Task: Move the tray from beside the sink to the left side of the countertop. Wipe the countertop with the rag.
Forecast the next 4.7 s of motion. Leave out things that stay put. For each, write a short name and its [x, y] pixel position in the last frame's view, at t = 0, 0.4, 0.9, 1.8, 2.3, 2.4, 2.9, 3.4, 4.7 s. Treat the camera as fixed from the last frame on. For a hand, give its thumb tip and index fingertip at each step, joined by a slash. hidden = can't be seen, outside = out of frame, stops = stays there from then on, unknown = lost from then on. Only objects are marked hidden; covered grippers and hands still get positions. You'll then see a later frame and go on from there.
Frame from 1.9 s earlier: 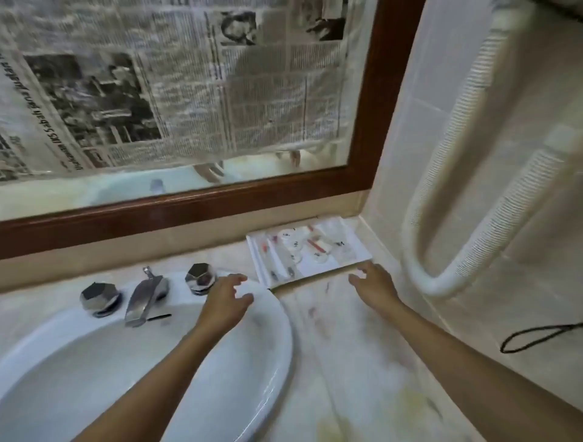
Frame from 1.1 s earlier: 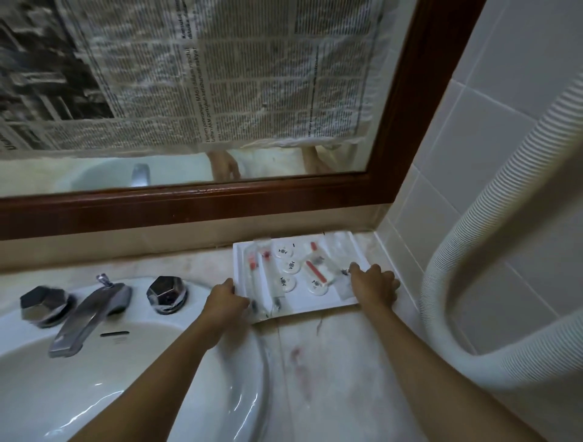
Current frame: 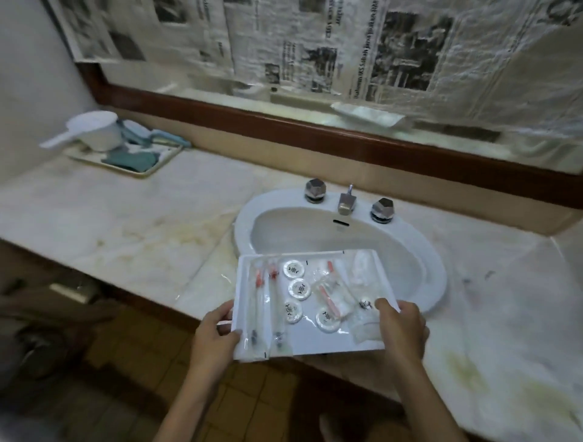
white toiletry tray: [312, 302] [178, 309] [90, 272] [39, 223] [50, 209] stops
green rag: [131, 160] [131, 160] [131, 160] [131, 160] [131, 160] [131, 160] [131, 160] [128, 158] [191, 198]
left hand: [241, 335]/[238, 301] [77, 371]/[73, 340] outside outside outside outside outside [66, 200]/[75, 193] [81, 211]/[85, 203]
right hand: [380, 299]/[387, 303] [234, 286]/[249, 288] [128, 233]/[140, 238] [47, 178]/[73, 180] [52, 172]/[73, 167] [52, 172]/[72, 168] [57, 178]/[70, 169] [111, 165]/[113, 160] [176, 186]/[174, 180]

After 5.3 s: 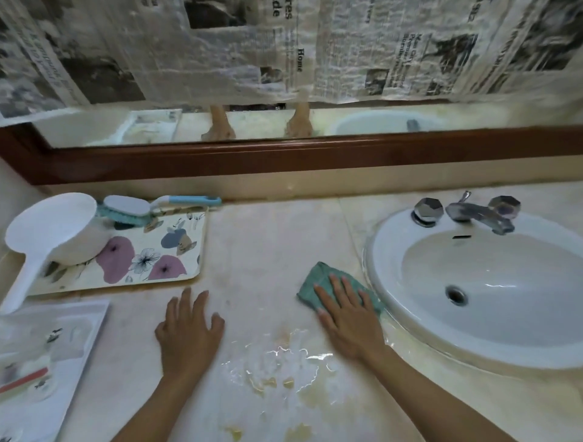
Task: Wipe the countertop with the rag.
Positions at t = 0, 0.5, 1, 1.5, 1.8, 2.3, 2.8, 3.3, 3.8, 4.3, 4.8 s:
green rag: [335, 290] [307, 258] [340, 215] [322, 246] [278, 262] [310, 274] [257, 351] [202, 407] [204, 354] [305, 351] [355, 405]
left hand: [214, 316]/[203, 296] [217, 314]/[204, 296] [216, 314]/[204, 296] [216, 315]/[204, 296] [214, 315]/[203, 298] [189, 342]/[200, 326] [117, 413]/[121, 388] [117, 412]/[121, 389] [113, 412]/[120, 389] [127, 413]/[127, 390] [251, 324]/[253, 306]
right hand: [321, 307]/[318, 280] [294, 272]/[287, 255] [318, 215]/[325, 204] [315, 257]/[312, 242] [257, 272]/[259, 251] [282, 280]/[288, 260] [234, 385]/[225, 353] outside/[163, 412] [162, 386]/[170, 348] [269, 361]/[283, 329] [328, 421]/[335, 379]

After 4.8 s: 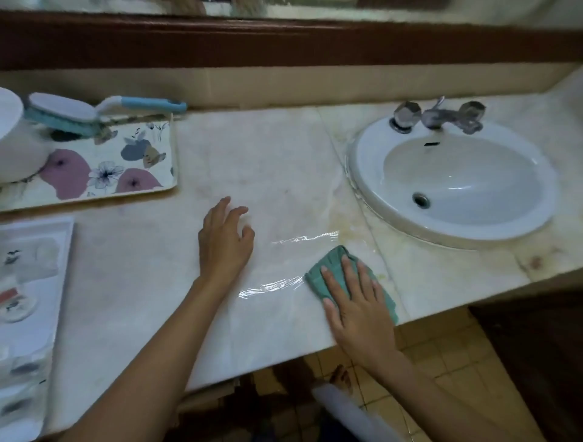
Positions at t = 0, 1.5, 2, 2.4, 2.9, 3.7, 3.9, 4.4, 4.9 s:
green rag: [348, 285] [380, 242] [331, 272] [430, 268] [392, 285] [346, 306] [381, 270] [380, 287] [513, 264]
left hand: [244, 228]/[244, 211] [242, 222]/[245, 206] [244, 224]/[244, 206] [243, 226]/[244, 208] [341, 258]/[339, 240] [250, 277]/[245, 255] [249, 278]/[245, 255] [252, 275]/[243, 254] [414, 267]/[409, 250]
right hand: [329, 297]/[332, 265] [361, 241]/[371, 218] [307, 280]/[315, 249] [413, 270]/[418, 247] [372, 299]/[371, 270] [338, 333]/[320, 303] [369, 290]/[353, 263] [367, 307]/[358, 275] [507, 275]/[499, 253]

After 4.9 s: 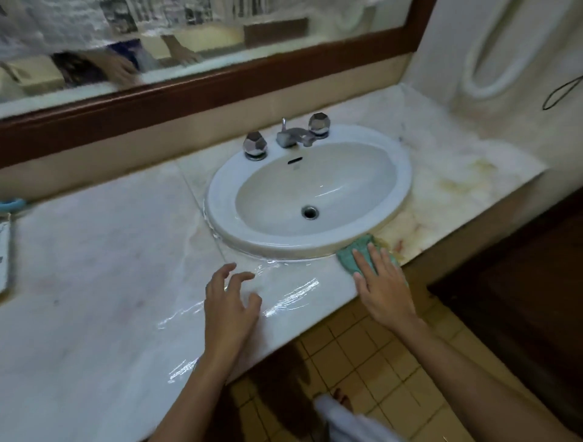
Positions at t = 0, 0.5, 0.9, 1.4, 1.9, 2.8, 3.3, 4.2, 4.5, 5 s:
green rag: [366, 258] [413, 229] [408, 233] [431, 209] [439, 177] [494, 153] [484, 150] [446, 172] [448, 147] [441, 169]
left hand: [254, 298]/[255, 279] [328, 225]/[325, 226] [326, 229]/[321, 246] [327, 232]/[325, 248] [409, 193]/[396, 183] [418, 168]/[399, 157] [417, 169]/[398, 158] [411, 163]/[401, 155] stops
right hand: [359, 271]/[358, 249] [407, 241]/[407, 221] [393, 241]/[398, 222] [410, 205]/[422, 192] [426, 182]/[428, 166] [480, 153]/[485, 141] [473, 153]/[473, 141] [438, 184]/[428, 167] [433, 150]/[433, 139] [427, 174]/[423, 162]

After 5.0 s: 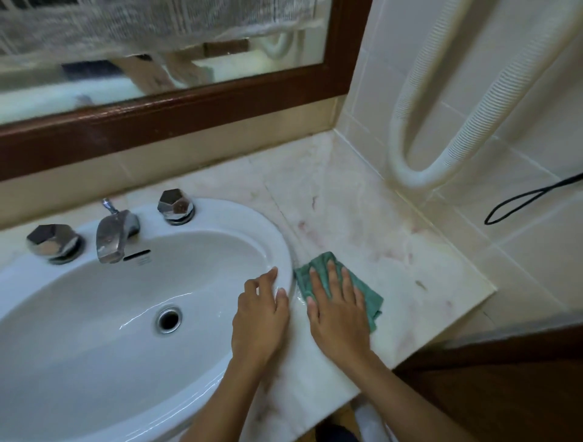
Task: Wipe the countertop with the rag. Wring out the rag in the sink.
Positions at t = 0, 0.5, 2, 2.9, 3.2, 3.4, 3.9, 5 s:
green rag: [337, 289] [278, 193] [383, 257] outside outside [153, 365] [124, 283] [57, 330]
left hand: [279, 286]/[274, 265] [284, 228]/[267, 211] [284, 233]/[268, 218] outside [122, 428]/[114, 378] [63, 347]/[65, 333] [96, 300]/[92, 298] [65, 304]/[57, 292]
right hand: [313, 298]/[318, 270] [263, 203]/[256, 185] [363, 260]/[366, 240] outside outside [98, 428]/[89, 415] [144, 299]/[147, 285] [41, 369]/[41, 372]

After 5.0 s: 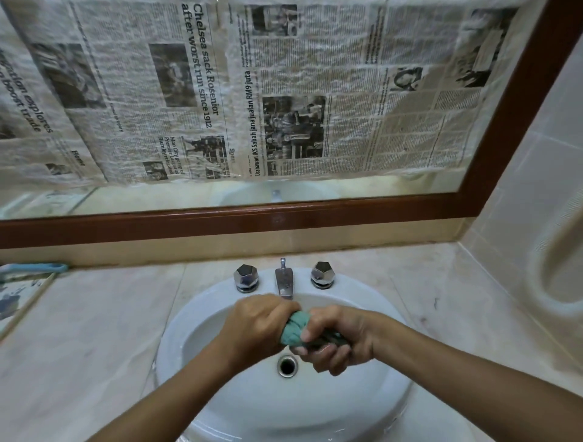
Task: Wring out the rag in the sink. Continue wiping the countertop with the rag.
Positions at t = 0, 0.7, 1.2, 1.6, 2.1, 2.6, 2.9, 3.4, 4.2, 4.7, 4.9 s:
green rag: [301, 331] [298, 341] [296, 344] [308, 393] [297, 377] [282, 375] [314, 397] [423, 436] [582, 435] [481, 340] [524, 392]
left hand: [295, 318]/[294, 309] [306, 369]/[295, 358] [304, 375]/[287, 368] [299, 407]/[296, 380] [278, 382]/[271, 366] [272, 386]/[266, 383] [288, 392]/[280, 354] [407, 401]/[418, 409] [456, 374]/[447, 350] [421, 348]/[403, 330] [420, 348]/[403, 328]
right hand: [303, 348]/[304, 350] [305, 340]/[307, 326] [320, 371]/[318, 350] [329, 402]/[331, 397] [300, 396]/[306, 393] [299, 380]/[300, 373] [306, 419]/[325, 405] outside outside/[538, 410] [453, 344]/[450, 324] [507, 409]/[486, 375]

